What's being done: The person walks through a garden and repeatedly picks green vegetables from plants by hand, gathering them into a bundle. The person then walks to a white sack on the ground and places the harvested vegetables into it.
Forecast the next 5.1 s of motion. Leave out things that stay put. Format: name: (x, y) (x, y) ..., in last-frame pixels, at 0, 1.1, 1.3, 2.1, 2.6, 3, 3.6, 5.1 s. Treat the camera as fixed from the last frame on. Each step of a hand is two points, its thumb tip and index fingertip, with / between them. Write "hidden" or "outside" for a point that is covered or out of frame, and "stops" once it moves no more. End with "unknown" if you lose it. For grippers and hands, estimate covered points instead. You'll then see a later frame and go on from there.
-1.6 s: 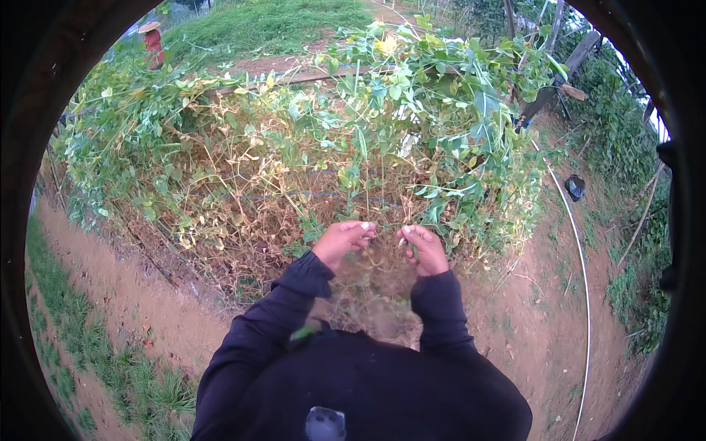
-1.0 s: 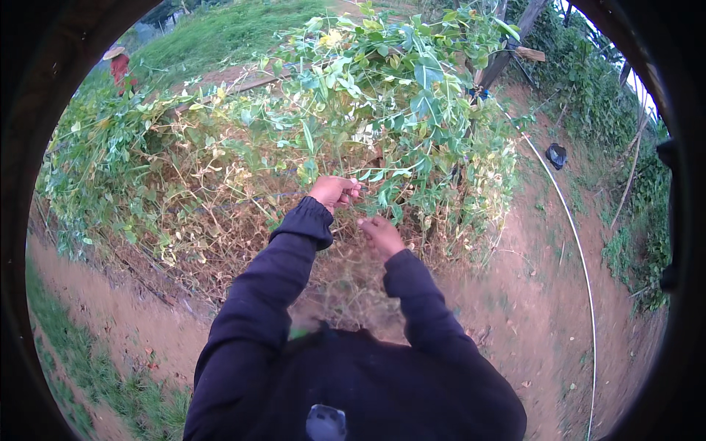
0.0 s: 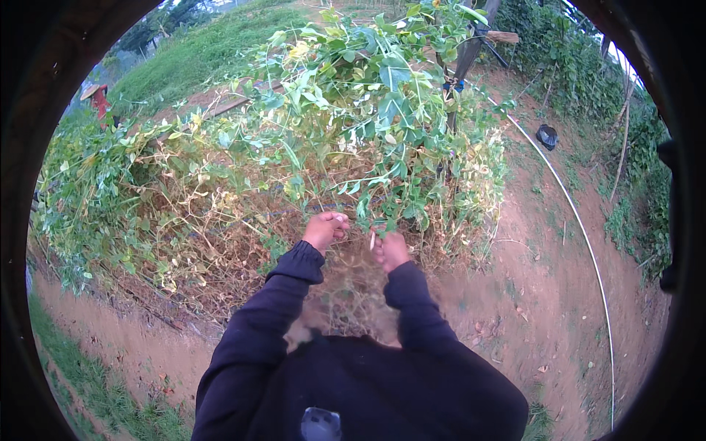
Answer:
bunch of green pea pods: (373, 240) (381, 282) (363, 274) (282, 265) (218, 294) (217, 316) (170, 307) (109, 203)
left hand: (342, 218)/(346, 217) (337, 270)/(340, 253) (313, 297)/(307, 279) (252, 329)/(245, 319) (212, 341)/(210, 334) (203, 355)/(202, 348) (191, 373)/(192, 363) (147, 174)/(147, 168)
right hand: (379, 227)/(376, 232) (375, 265)/(367, 265) (360, 252)/(354, 256) (271, 239)/(269, 250) (206, 275)/(206, 279) (207, 296)/(204, 296) (154, 287)/(155, 286) (109, 205)/(114, 214)

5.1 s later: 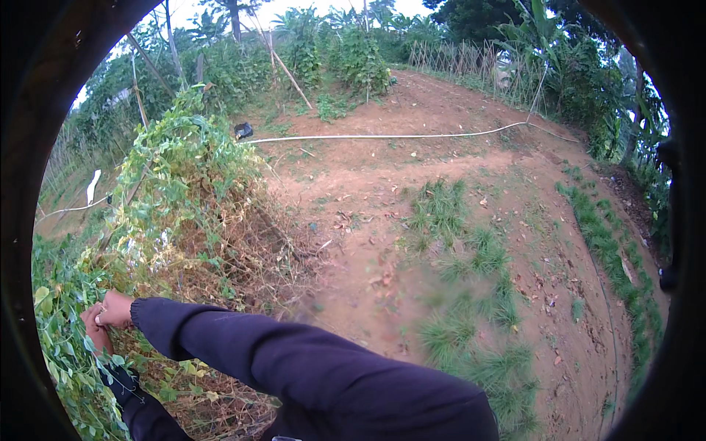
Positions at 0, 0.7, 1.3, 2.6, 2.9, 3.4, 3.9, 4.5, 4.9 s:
bunch of green pea pods: (100, 318) (164, 326) (188, 318) (173, 341) (189, 332) (180, 364) (175, 392) (231, 421) (260, 399)
left hand: (99, 316)/(97, 305) (105, 328)/(91, 304) (72, 377)/(52, 348) outside/(183, 424) outside outside outside (207, 416)/(205, 415) outside
right hand: (102, 321)/(112, 326) (157, 309)/(159, 325) (172, 292)/(175, 306) (155, 341)/(146, 322) (168, 330)/(160, 325) (172, 401)/(167, 392) (163, 388)/(170, 387) (219, 422)/(222, 425) (243, 400)/(246, 405)

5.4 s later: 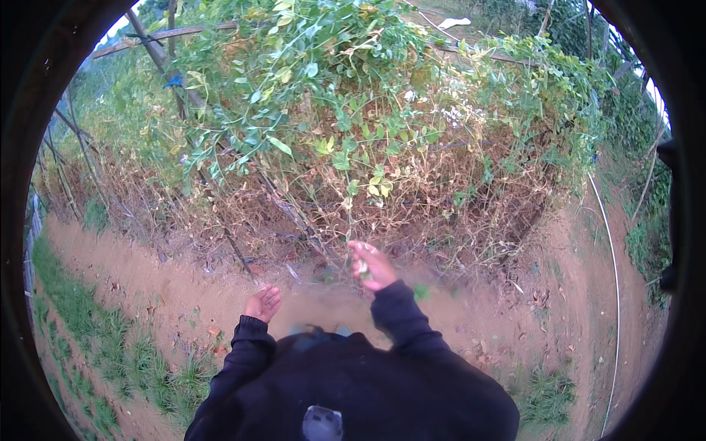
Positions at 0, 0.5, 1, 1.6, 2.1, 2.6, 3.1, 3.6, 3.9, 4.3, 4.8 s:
bunch of green pea pods: (362, 267) (303, 259) (229, 262) (163, 190) (153, 154) (148, 176) (146, 191) (155, 187) (158, 185) hidden hidden
left hand: (264, 288)/(270, 286) (221, 307)/(226, 301) (165, 337)/(169, 332) (137, 276)/(141, 271) (134, 190)/(139, 183) (152, 164)/(154, 157) (159, 152)/(160, 147) (163, 197)/(169, 190) (167, 210)/(174, 208) (143, 217)/(149, 216) (136, 202)/(142, 202)
right hand: (359, 246)/(351, 244) (300, 236)/(293, 234) (224, 236)/(219, 242) (155, 171)/(161, 165) (154, 142)/(151, 150) (149, 167)/(147, 173) (147, 179)/(144, 187) (156, 176)/(156, 182) (155, 175)/(156, 179) (187, 152)/(192, 151) (194, 151)/(197, 153)

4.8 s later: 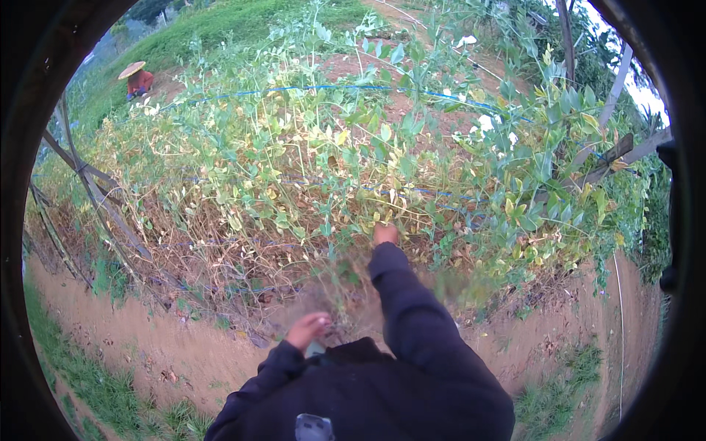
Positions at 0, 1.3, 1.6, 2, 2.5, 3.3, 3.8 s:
bunch of green pea pods: hidden (404, 294) (429, 326) (432, 340) (407, 310) (416, 333) (407, 325)
left hand: (322, 321)/(326, 316) (388, 261)/(387, 258) (398, 270)/(403, 268) (433, 269)/(440, 267) (407, 292)/(404, 289) (411, 302)/(418, 298) (275, 235)/(262, 230)
right hand: (377, 223)/(380, 225) (402, 286)/(399, 290) (429, 307)/(422, 315) (428, 328)/(423, 330) (411, 296)/(407, 301) (414, 319)/(412, 327) (401, 307)/(401, 313)

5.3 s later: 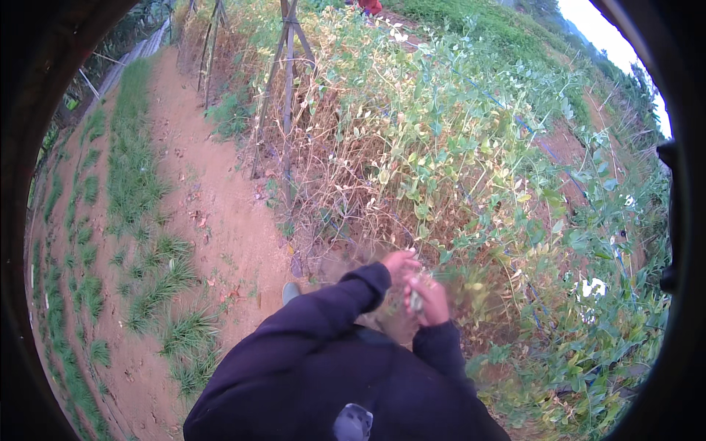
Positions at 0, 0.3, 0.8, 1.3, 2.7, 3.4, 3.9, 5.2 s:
bunch of green pea pods: (415, 298) (409, 249) (384, 226) (362, 206) (435, 201) (422, 197) hidden (453, 192)
left hand: (412, 252)/(416, 257) (362, 253)/(368, 259) (279, 201)/(286, 207) (315, 182)/(322, 188) (332, 212)/(338, 211) (411, 170)/(422, 175) (400, 176)/(415, 177) (394, 177)/(407, 179)
right hand: (415, 282)/(409, 281) (414, 231)/(409, 234) (402, 179)/(403, 185) (373, 199)/(367, 202) (440, 187)/(440, 182) (423, 186)/(420, 187) (451, 184)/(453, 188) (454, 184)/(462, 189)

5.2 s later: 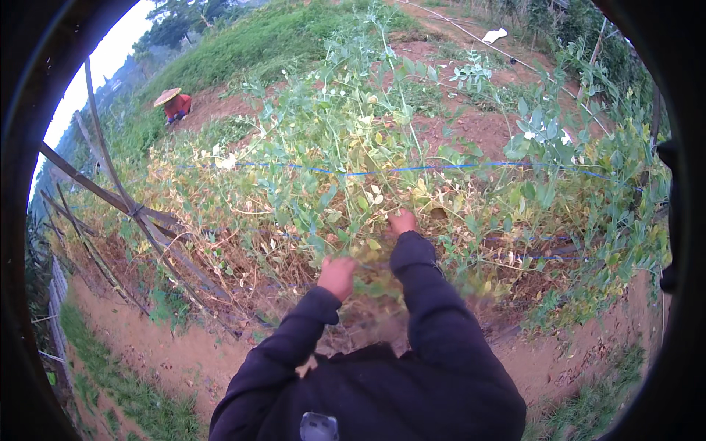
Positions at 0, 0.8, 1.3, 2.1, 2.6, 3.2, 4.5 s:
bunch of green pea pods: (394, 222) (400, 237) (396, 256) (387, 281) (373, 317) (428, 238) (434, 289)
left hand: (347, 273)/(357, 264) (357, 262)/(361, 248) (384, 255)/(383, 231) (385, 252)/(385, 250) (368, 245)/(369, 244) (373, 260)/(375, 257) (435, 268)/(434, 267)
right hand: (389, 216)/(397, 209) (395, 230)/(395, 224) (387, 239)/(389, 239) (375, 270)/(377, 268) (373, 304)/(373, 304) (431, 222)/(429, 227) (435, 280)/(431, 281)

